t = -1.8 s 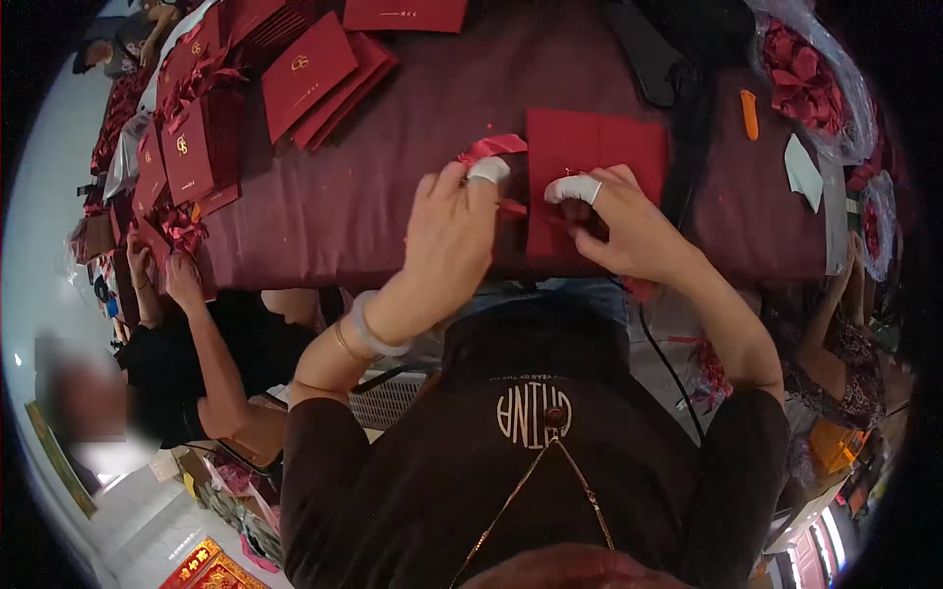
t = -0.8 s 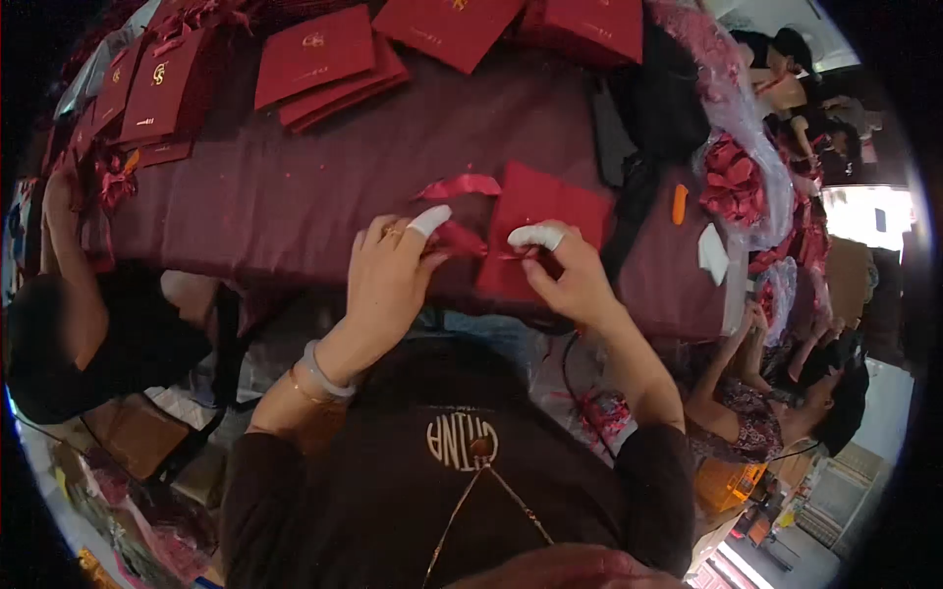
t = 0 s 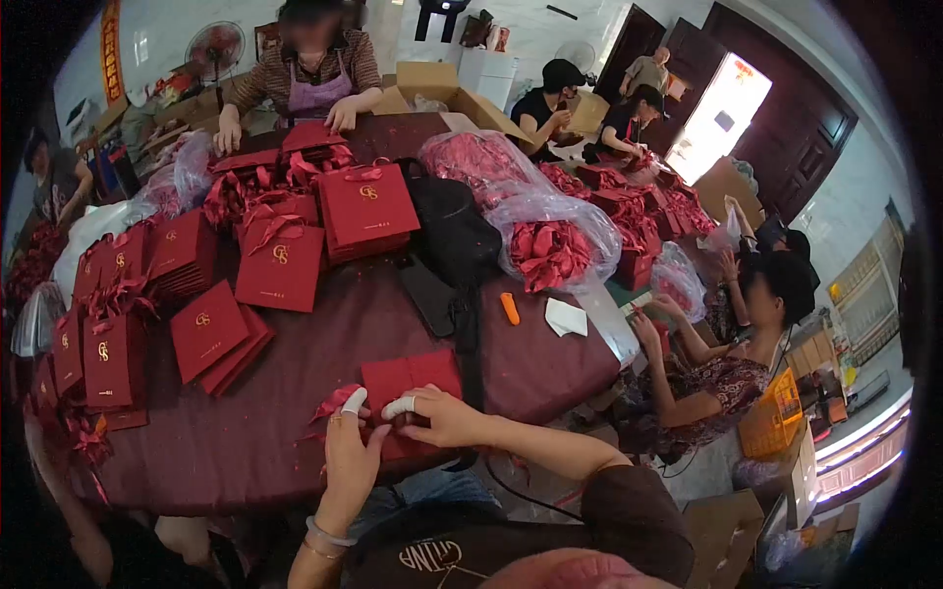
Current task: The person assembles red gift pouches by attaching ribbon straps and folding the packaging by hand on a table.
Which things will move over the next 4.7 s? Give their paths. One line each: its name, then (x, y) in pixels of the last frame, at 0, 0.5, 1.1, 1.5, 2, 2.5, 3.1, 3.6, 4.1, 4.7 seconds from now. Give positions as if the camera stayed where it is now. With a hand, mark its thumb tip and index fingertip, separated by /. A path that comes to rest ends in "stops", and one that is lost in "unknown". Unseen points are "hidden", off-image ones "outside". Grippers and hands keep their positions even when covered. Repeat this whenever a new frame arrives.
red paper gift pouch with gold logo: (413, 398) (413, 400) (410, 399) (412, 397) (411, 390) (411, 403) (407, 406) (394, 414) (388, 410) (382, 409)
red satin ribbon strap: (374, 424) (373, 433) (359, 438) (363, 435) (372, 426) (421, 420) (429, 430) (404, 448) (386, 443) (385, 440)
left hand: (383, 429)/(361, 394) (364, 452)/(359, 427) (351, 442)/(346, 421) (345, 442)/(334, 420) (380, 421)/(361, 397) (380, 420)/(357, 394) (376, 405)/(356, 383) (361, 415)/(350, 398) (352, 418)/(345, 398) (364, 420)/(345, 401)
right hand: (405, 433)/(388, 415) (402, 438)/(386, 420) (401, 436)/(385, 417) (402, 436)/(384, 417) (421, 435)/(395, 420) (473, 404)/(471, 385) (431, 367)/(411, 368) (393, 405)/(384, 393) (372, 401)/(363, 390) (371, 403)/(359, 393)

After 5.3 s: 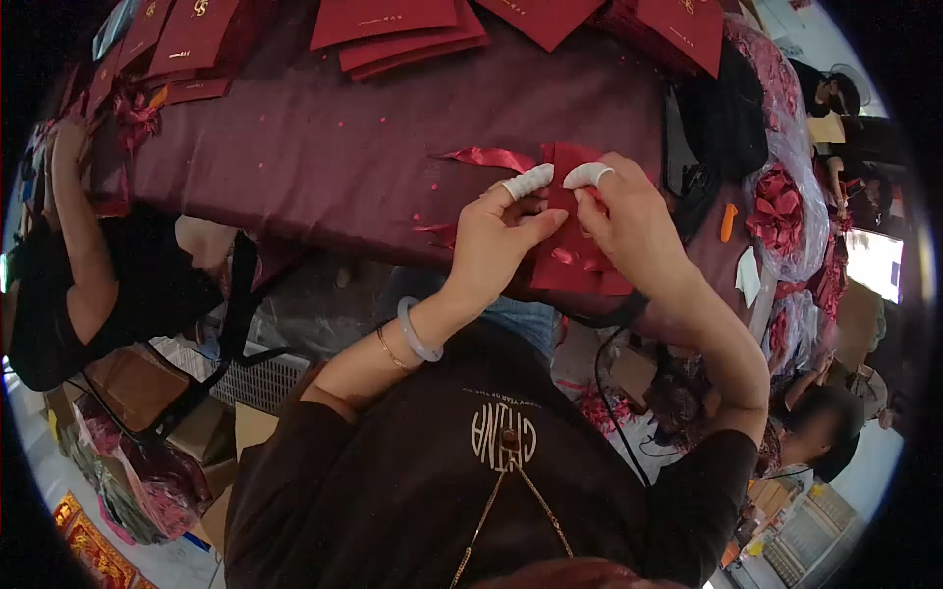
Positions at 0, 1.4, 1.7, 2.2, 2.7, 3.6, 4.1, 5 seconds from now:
left hand: (555, 218)/(547, 174) (543, 201)/(544, 172) (546, 203)/(542, 172) (554, 213)/(544, 176) (556, 215)/(545, 176) (541, 201)/(543, 171) (530, 199)/(530, 169) (552, 208)/(539, 164)
right hand: (581, 203)/(580, 186) (592, 192)/(589, 177) (581, 188)/(580, 173) (571, 193)/(567, 179) (566, 198)/(562, 186) (611, 192)/(605, 178) (621, 197)/(616, 176) unknown

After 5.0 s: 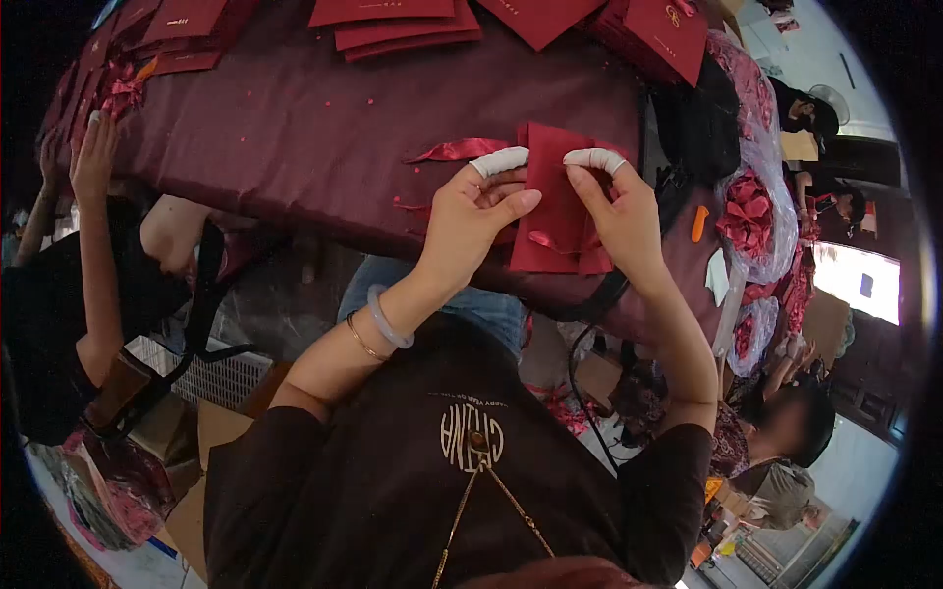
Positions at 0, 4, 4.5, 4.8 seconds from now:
red paper gift pouch with gold logo: (572, 200) (544, 195) (544, 205) (551, 222)
red satin ribbon strap: hidden (496, 216) (498, 224) (506, 239)

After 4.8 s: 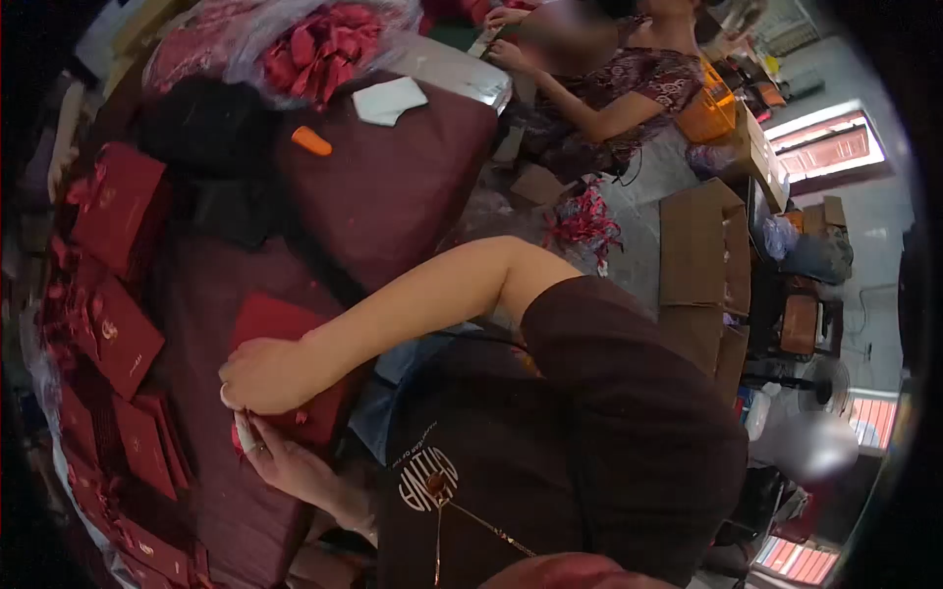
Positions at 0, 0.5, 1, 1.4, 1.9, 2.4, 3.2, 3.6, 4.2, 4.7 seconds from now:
red paper gift pouch with gold logo: (290, 365) (262, 393) (273, 392) (274, 389) (274, 397) (276, 389) (251, 400) (229, 406) (239, 411) (250, 414)
red satin ribbon strap: (301, 417) (289, 421) (299, 415) (305, 408) (298, 406) (303, 380) (281, 401) (262, 432) (273, 432) (280, 412)
right hand: (254, 410)/(252, 400) (240, 389)/(226, 386) (248, 391)/(236, 388) (249, 390)/(240, 384) (248, 398)/(240, 395) (250, 384)/(244, 379) (236, 396)/(224, 399) (207, 416)/(197, 417) (222, 426)/(212, 425) (232, 411)/(226, 408)

